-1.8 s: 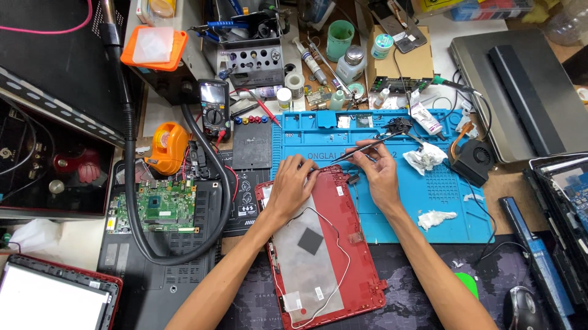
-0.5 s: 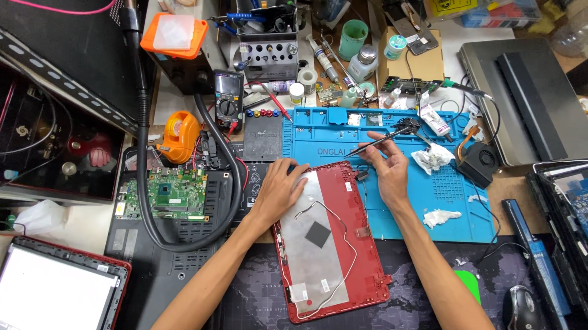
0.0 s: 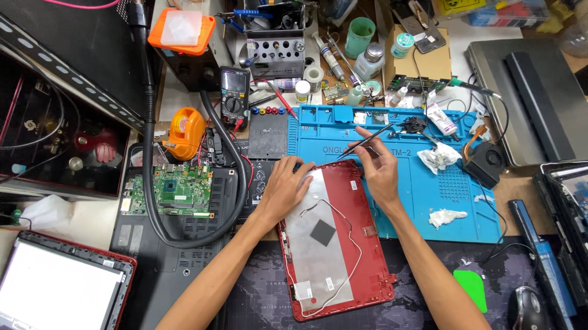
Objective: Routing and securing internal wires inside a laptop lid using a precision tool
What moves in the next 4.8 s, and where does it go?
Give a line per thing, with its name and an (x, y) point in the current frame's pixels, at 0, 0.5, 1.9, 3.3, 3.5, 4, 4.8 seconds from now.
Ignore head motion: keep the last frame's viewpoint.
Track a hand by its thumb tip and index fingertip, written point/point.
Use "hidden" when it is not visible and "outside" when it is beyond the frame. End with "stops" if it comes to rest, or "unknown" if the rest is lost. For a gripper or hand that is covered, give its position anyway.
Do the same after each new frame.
black precision tweezers: (366, 140) (353, 136) (344, 142) (337, 138) stops
right hand: (359, 148)/(358, 130) (346, 146)/(343, 132) (338, 150)/(335, 143) (331, 147)/(329, 138) stops

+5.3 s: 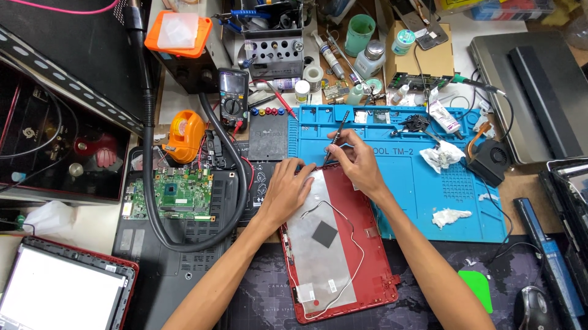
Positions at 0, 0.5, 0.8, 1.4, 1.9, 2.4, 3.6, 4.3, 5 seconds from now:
red laptop lid: (334, 240) (334, 240) (334, 240) (333, 240) (334, 240) (334, 240) (341, 234) (346, 236) (346, 237)
black precision tweezers: (336, 138) (340, 136) (339, 136) (336, 137) (338, 137) (363, 131) (404, 158) (408, 149) (382, 152)
left hand: (312, 179)/(315, 167) (312, 179)/(315, 167) (311, 178)/(314, 167) (312, 179)/(315, 167) (312, 179)/(315, 167) (311, 179)/(311, 167) (319, 172)/(312, 160) (336, 173)/(338, 163) (338, 173)/(339, 163)
right hand: (333, 147)/(329, 136) (335, 144)/(332, 133) (335, 143)/(332, 133) (332, 146)/(328, 135) (334, 145)/(331, 134) (357, 135)/(357, 125) (398, 163)/(395, 155) (397, 156)/(398, 146) (374, 158)/(373, 150)

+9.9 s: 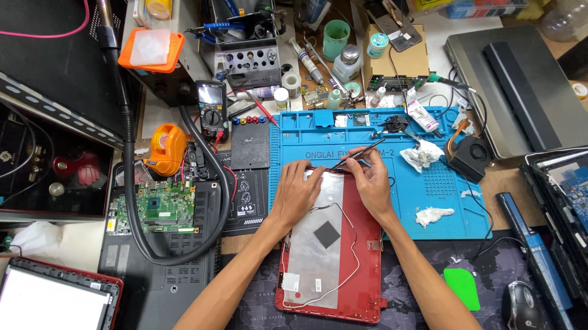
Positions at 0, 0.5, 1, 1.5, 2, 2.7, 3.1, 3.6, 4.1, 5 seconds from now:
black precision tweezers: (357, 154) (358, 154) (360, 151) (342, 142) (336, 144) (336, 142) (336, 141) (337, 143) (334, 144) (330, 142)
left hand: (319, 178)/(322, 170) (319, 178)/(322, 170) (319, 178)/(322, 170) (306, 172)/(310, 164) (299, 174)/(310, 165) (305, 173)/(312, 169) (307, 174)/(312, 169) (306, 174)/(310, 163) (297, 179)/(296, 166) (298, 178)/(297, 166)
right hand: (351, 158)/(350, 152) (351, 159)/(350, 151) (351, 157)/(350, 150) (338, 147)/(335, 138) (332, 150)/(328, 139) (329, 149)/(327, 141) (329, 149)/(327, 141) (332, 147)/(331, 139) (326, 149)/(325, 141) (322, 147)/(323, 137)

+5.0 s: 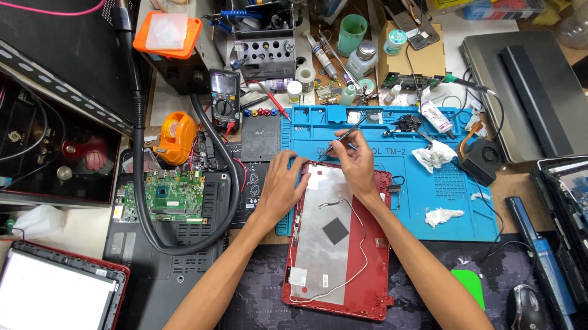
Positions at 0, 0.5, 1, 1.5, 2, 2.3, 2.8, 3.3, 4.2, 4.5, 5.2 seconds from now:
black precision tweezers: (343, 138) (342, 139) (342, 137) (342, 138) (343, 139) (347, 138) (352, 137) (354, 139) (393, 149) (414, 190) (409, 200)
left hand: (308, 173)/(307, 161) (308, 174)/(307, 161) (308, 173)/(306, 161) (308, 174)/(306, 161) (308, 174)/(306, 161) (308, 174)/(306, 161) (314, 181)/(306, 161) (314, 181)/(306, 161) (309, 190)/(304, 168) (314, 196)/(306, 172) (313, 181)/(305, 152)
right hand: (335, 142)/(335, 133) (333, 142)/(333, 134) (333, 142)/(332, 134) (334, 143)/(333, 136) (336, 145)/(335, 138) (338, 144)/(338, 137) (342, 142)/(342, 136) (346, 141)/(347, 136) (386, 152)/(386, 144) (406, 195)/(405, 186) (402, 202)/(400, 193)

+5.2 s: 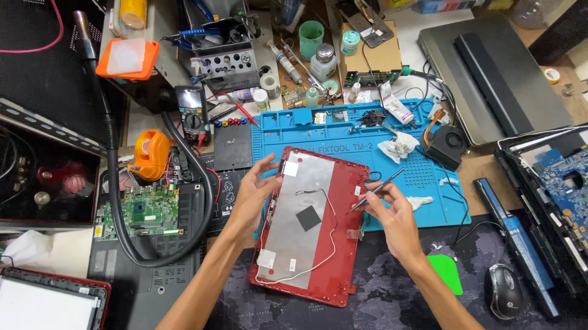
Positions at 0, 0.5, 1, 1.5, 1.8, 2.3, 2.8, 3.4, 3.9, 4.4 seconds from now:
red laptop lid: (312, 225) (296, 203) (287, 204) (289, 202) (292, 209) (294, 205) stops
black precision tweezers: (376, 191) (358, 215) (331, 217) (370, 131) (371, 132) (372, 133) (368, 134) (365, 134) (364, 134) (358, 135)
left hand: (282, 182)/(274, 155) (307, 153)/(317, 135) (316, 162)/(325, 149) (306, 165)/(313, 153) (314, 168)/(325, 161) (313, 166)/(325, 158) (316, 163)/(325, 157) stops
right hand: (368, 194)/(367, 185) (351, 219)/(349, 214) (328, 221)/(323, 213) (360, 133)/(365, 127) (363, 133)/(369, 126) (363, 136)/(369, 128) (359, 138)/(361, 129) (361, 138)/(360, 124) (359, 139)/(358, 123) (353, 141)/(350, 126)

